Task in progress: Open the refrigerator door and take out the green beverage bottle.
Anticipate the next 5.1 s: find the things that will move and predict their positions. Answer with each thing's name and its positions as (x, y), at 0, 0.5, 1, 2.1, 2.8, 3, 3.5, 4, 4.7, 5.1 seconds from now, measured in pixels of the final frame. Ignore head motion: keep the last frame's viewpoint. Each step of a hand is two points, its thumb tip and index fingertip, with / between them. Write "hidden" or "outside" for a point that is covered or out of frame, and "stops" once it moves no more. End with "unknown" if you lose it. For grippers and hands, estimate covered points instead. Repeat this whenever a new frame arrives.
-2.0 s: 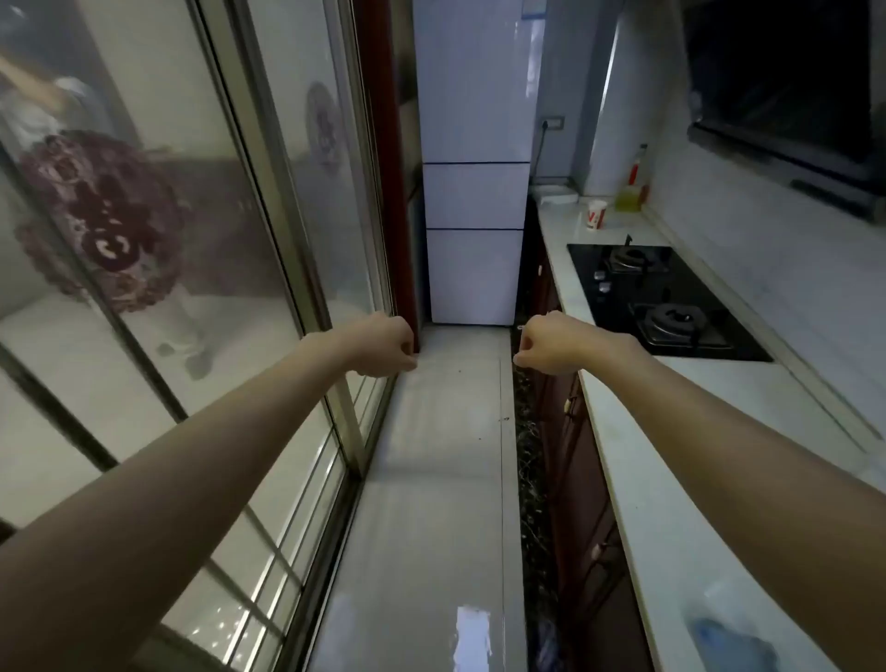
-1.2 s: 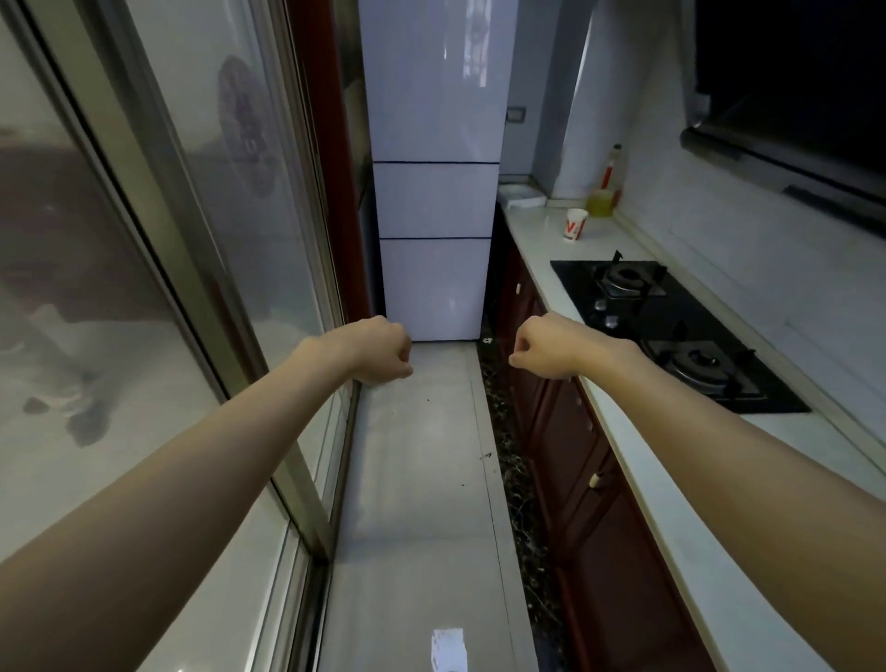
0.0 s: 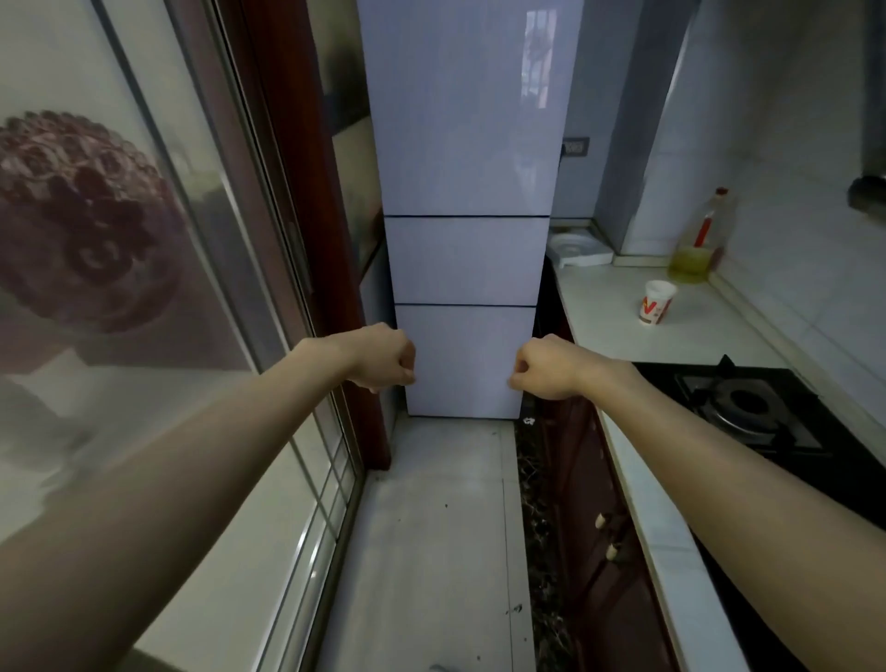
white upper refrigerator door: (469, 97) (469, 97) (469, 97) (469, 97) (443, 93) (447, 95) (455, 109) (469, 126) (548, 122) (597, 126)
left hand: (416, 374)/(400, 382) (419, 263)/(410, 267) (400, 240)/(387, 249) (388, 179)/(383, 185) (385, 172)/(376, 169) (386, 171)/(376, 164) (368, 184)/(372, 184) (394, 199)/(401, 198) (441, 192)/(448, 196) (458, 205)/(466, 208)
right hand: (509, 378)/(528, 384) (492, 260)/(504, 266) (460, 229)/(469, 235) (417, 169)/(425, 174) (375, 144)/(380, 142) (375, 151)/(380, 144) (371, 154)/(376, 157) (400, 158)/(406, 167) (449, 174)/(454, 178) (481, 191)/(488, 197)

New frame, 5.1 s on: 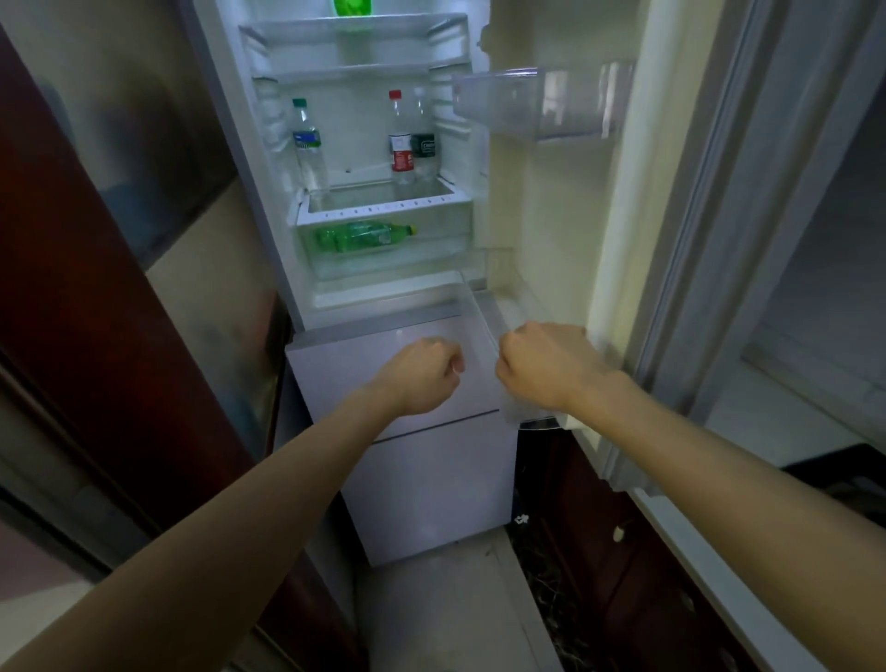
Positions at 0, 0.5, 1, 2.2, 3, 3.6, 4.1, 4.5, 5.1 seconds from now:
white upper refrigerator door: (644, 194) (672, 178) (516, 16) stops
large green beverage bottle: (353, 6) (353, 6) (353, 6) (353, 6) (353, 6) outside outside stops
left hand: (448, 366)/(458, 363) (448, 351)/(449, 353) (391, 288)/(389, 294) (368, 145)/(366, 153) outside (358, 8)/(363, 2) (354, 4)/outside (363, 15)/outside (371, 25)/outside
right hand: (501, 349)/(526, 365) (539, 335)/(553, 346) (487, 275)/(499, 277) (400, 149)/(410, 155) (384, 84)/(392, 90) (390, 92)/(397, 98) (393, 70)/(396, 79) (399, 63)/(396, 59) (401, 65)/(397, 60)

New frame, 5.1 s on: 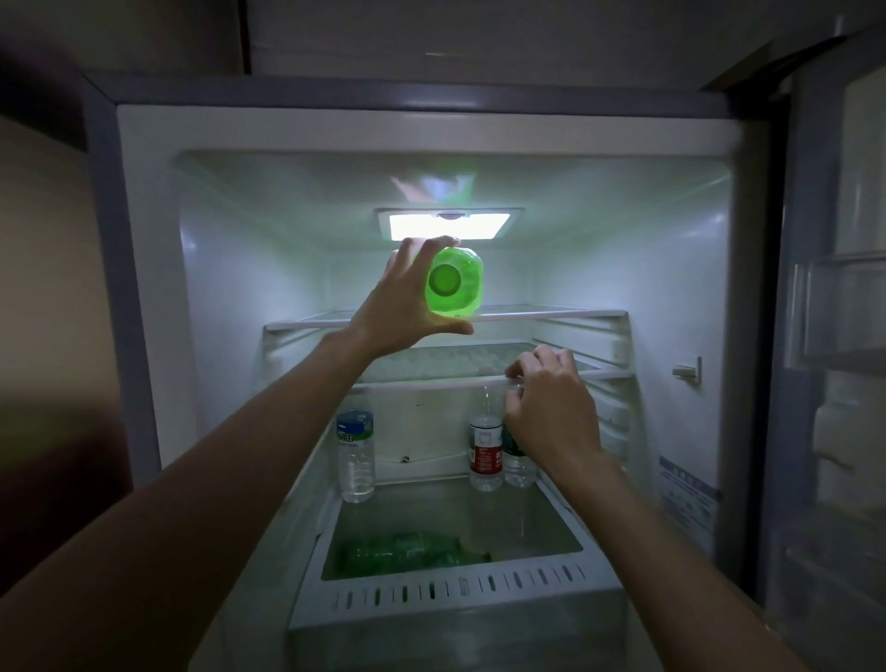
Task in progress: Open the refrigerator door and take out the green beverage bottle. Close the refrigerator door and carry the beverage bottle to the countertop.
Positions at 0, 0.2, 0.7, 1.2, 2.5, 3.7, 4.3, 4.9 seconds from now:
large green beverage bottle: (453, 281) (450, 280) (463, 281) (427, 252) hidden hidden hidden hidden
green bottle cap: (444, 280) (443, 280) (465, 277) (423, 227) hidden hidden hidden hidden
left hand: (476, 329)/(456, 250) (473, 329)/(448, 252) (469, 329)/(456, 240) (463, 293)/(397, 205) unknown
right hand: (519, 383)/(511, 373) (518, 386)/(513, 375) (520, 389)/(513, 376) (513, 419)/(513, 378) outside unknown

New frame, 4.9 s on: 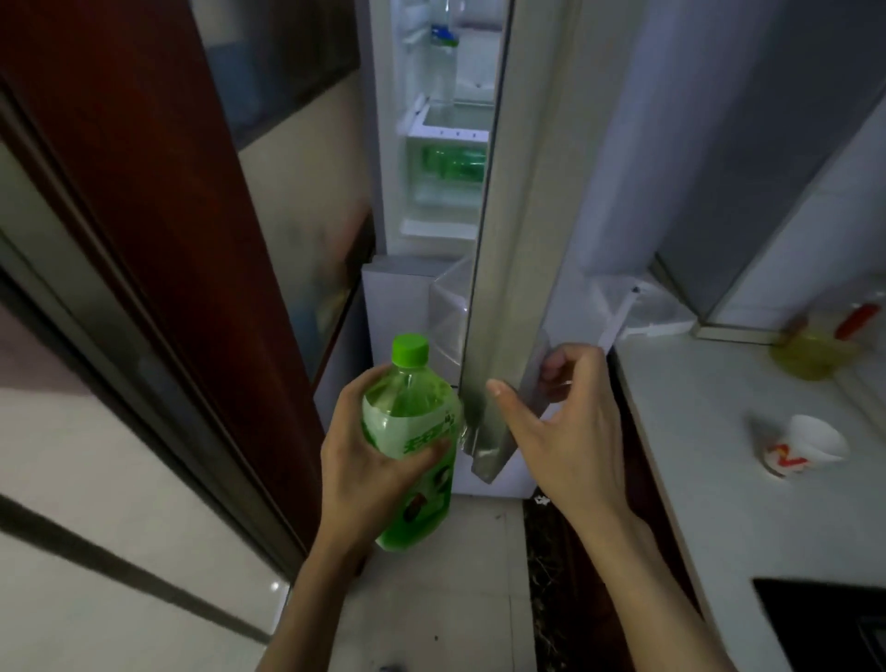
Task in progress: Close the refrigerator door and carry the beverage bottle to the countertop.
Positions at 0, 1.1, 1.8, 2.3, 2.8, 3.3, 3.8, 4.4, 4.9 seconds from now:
white upper refrigerator door: (574, 180) (494, 132) (505, 119) (527, 204) (527, 204) (527, 204) (527, 204) hidden hidden
large green beverage bottle: (411, 450) (372, 304) (400, 243) (455, 257) (578, 293) (701, 353) (757, 370) (758, 363) (768, 368)
green bottle cap: (410, 349) (362, 239) (392, 186) (466, 208) (609, 247) (747, 311) (805, 345) (796, 356) (809, 367)
white paper cup with red print: (803, 448) (803, 448) (803, 448) (803, 448) (803, 448) (803, 448) (803, 448) (808, 446) (828, 451)
left hand: (446, 445)/(396, 368) (399, 298)/(351, 253) (423, 241)/(384, 200) (479, 262)/(452, 218) (599, 307)/(591, 255) (727, 372)/(723, 314) (778, 391)/(784, 343) (766, 384)/(781, 349) (767, 389)/(795, 358)
right hand: (493, 387)/(545, 369) (423, 220)/(426, 212) (436, 214)/(436, 199) (518, 239)/(514, 225) (655, 327)/(656, 316) (775, 432)/(781, 426) (798, 446)/(841, 461) (773, 426)/(837, 459) (798, 433)/(860, 461)

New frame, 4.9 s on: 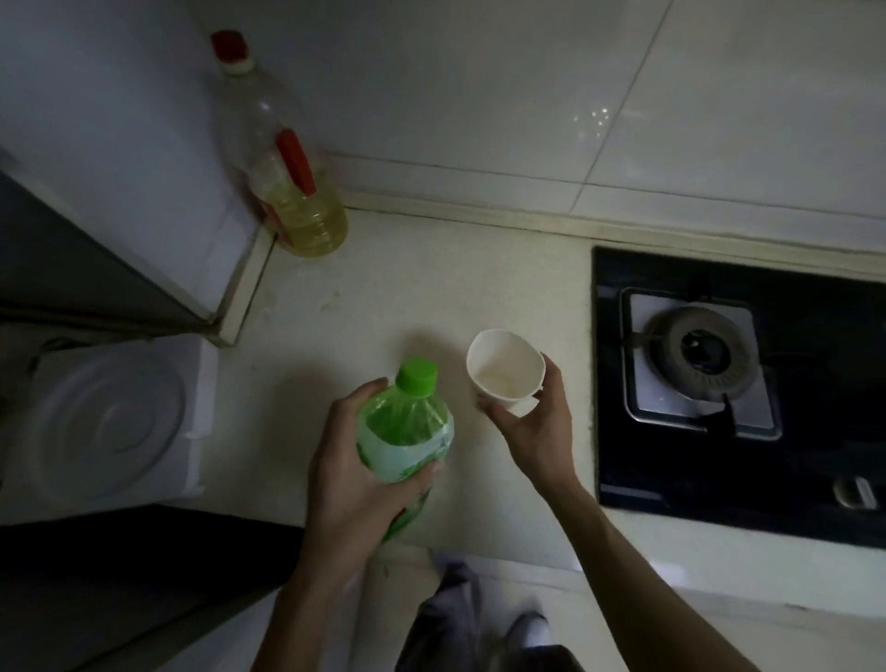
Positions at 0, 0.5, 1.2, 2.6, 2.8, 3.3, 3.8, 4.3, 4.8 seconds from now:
large green beverage bottle: (404, 448) (666, 563) outside outside outside outside outside outside outside
green bottle cap: (417, 377) (720, 501) outside outside outside outside outside outside outside
white paper cup with red print: (504, 371) (765, 545) outside outside outside outside outside outside outside
left hand: (445, 473)/(395, 389) (685, 618)/(683, 497) outside outside outside outside outside outside outside
right hand: (480, 400)/(528, 353) (705, 558)/(785, 527) outside outside outside outside outside outside outside

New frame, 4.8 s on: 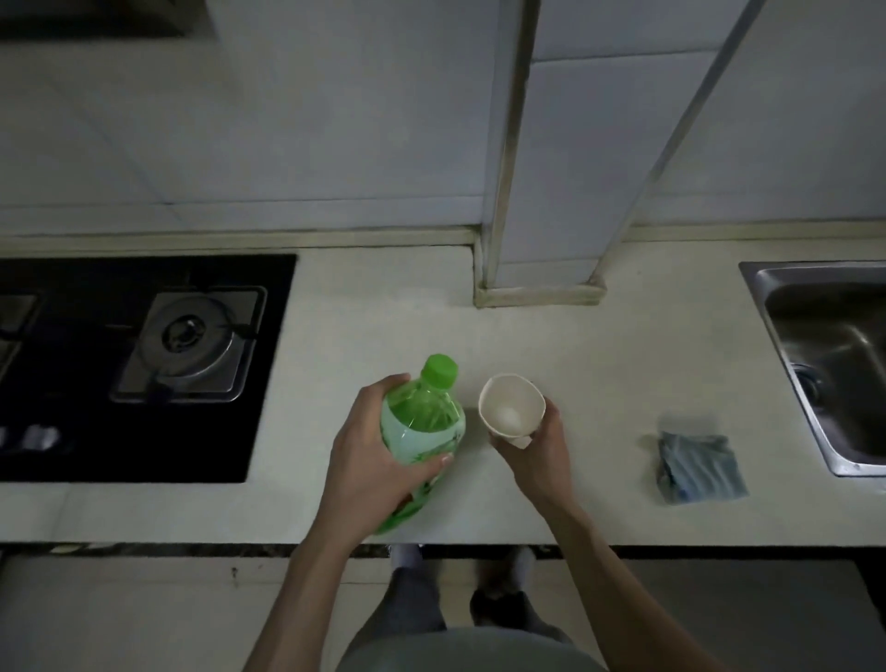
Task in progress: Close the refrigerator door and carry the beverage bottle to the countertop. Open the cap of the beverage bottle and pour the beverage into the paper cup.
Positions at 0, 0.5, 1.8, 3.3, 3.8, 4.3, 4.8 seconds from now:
large green beverage bottle: (419, 438) (440, 445) (403, 449) (395, 470) (395, 480) (409, 484) (435, 465)
green bottle cap: (439, 371) (470, 392) (480, 383) (470, 426) (475, 436) (502, 441) (534, 422)
left hand: (451, 462)/(413, 381) (468, 478)/(437, 392) (421, 483)/(444, 381) (423, 510)/(440, 413) (421, 524)/(441, 426) (434, 529)/(457, 430) (458, 505)/(485, 418)
right hand: (492, 441)/(527, 398) (531, 352)/(530, 400) (444, 347)/(484, 390) (455, 410)/(470, 401) (466, 433)/(470, 415) (482, 456)/(479, 442) (528, 439)/(516, 413)

